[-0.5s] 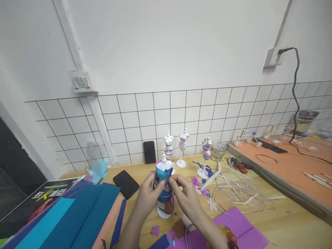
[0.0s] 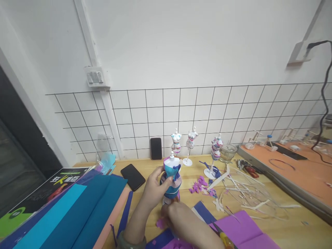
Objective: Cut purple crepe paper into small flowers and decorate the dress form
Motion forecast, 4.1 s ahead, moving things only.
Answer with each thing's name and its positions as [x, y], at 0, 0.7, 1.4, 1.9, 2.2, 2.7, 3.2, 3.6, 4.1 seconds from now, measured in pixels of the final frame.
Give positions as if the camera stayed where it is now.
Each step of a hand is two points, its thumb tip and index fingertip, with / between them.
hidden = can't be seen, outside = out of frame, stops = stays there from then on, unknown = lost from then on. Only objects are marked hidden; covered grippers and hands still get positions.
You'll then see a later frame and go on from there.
small purple paper flower: [160, 223] [165, 217] [171, 209] [178, 187] [174, 185] [174, 181] stops
right hand: [171, 220]/[164, 226] [161, 233]/[160, 240] [169, 211]/[171, 206] [176, 188]/[175, 189] [174, 183]/[173, 190] [174, 179]/[178, 183] [176, 176]/[184, 179] [175, 177]/[181, 176] [176, 176]/[181, 175]

